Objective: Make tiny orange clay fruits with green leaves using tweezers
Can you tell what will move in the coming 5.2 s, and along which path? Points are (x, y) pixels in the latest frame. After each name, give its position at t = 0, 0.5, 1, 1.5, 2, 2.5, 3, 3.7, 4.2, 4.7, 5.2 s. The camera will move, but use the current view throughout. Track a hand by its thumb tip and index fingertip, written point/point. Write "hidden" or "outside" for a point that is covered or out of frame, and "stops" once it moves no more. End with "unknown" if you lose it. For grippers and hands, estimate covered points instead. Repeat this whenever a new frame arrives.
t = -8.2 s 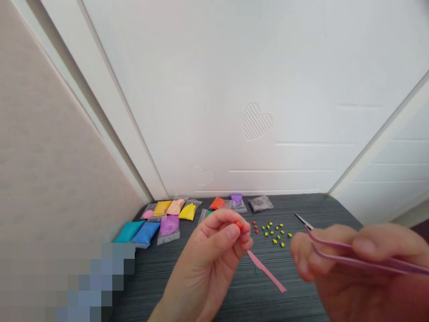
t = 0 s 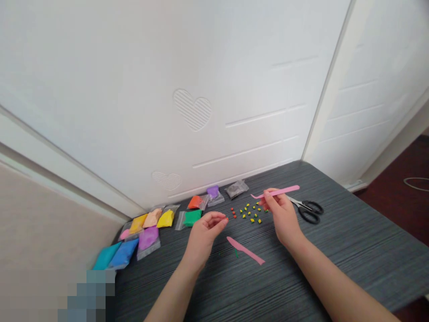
pink tweezers: (276, 192) (277, 191) (278, 190) (279, 189) (281, 189) (289, 186) (297, 187) (306, 185) (297, 186) (283, 190) (262, 203)
tiny orange clay fruit: (222, 215) (238, 219) stops
left hand: (226, 221)/(225, 217) (237, 222)/(239, 222) (238, 221)/(239, 222) (237, 222)/(239, 221) (219, 238)/(221, 236) (220, 254)/(224, 256) (240, 258)/(241, 258) (218, 249)/(219, 248) (196, 238)/(198, 228) (164, 231)/(166, 236) (173, 232)/(175, 222)
right hand: (266, 194)/(264, 193) (269, 190)/(266, 191) (271, 189)/(267, 190) (272, 188)/(268, 190) (276, 187)/(272, 190) (285, 184)/(281, 187) (292, 185)/(289, 187) (294, 184)/(290, 187) (291, 185)/(287, 187) (273, 193)/(270, 196) (253, 214)/(250, 211)

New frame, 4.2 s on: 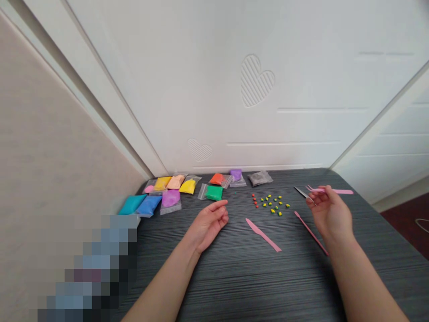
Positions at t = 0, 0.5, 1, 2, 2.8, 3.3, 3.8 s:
pink tweezers: (330, 191) (316, 189) (290, 196) (269, 232) (297, 236) stops
pink plastic clay knife: (263, 235) (263, 235) (263, 235) (263, 235) (263, 235) (283, 244) (286, 244)
left hand: (223, 209)/(224, 201) (193, 194)/(194, 199) (200, 198)/(202, 190) (226, 214)/(226, 210) (233, 221)/(234, 222) (243, 225)/(242, 226) (262, 226)/(256, 230)
right hand: (329, 187)/(323, 188) (311, 189)/(305, 191) (286, 203)/(279, 200) (272, 238)/(276, 242) (296, 243)/(293, 237) (291, 247)/(286, 248) (293, 249)/(289, 251)

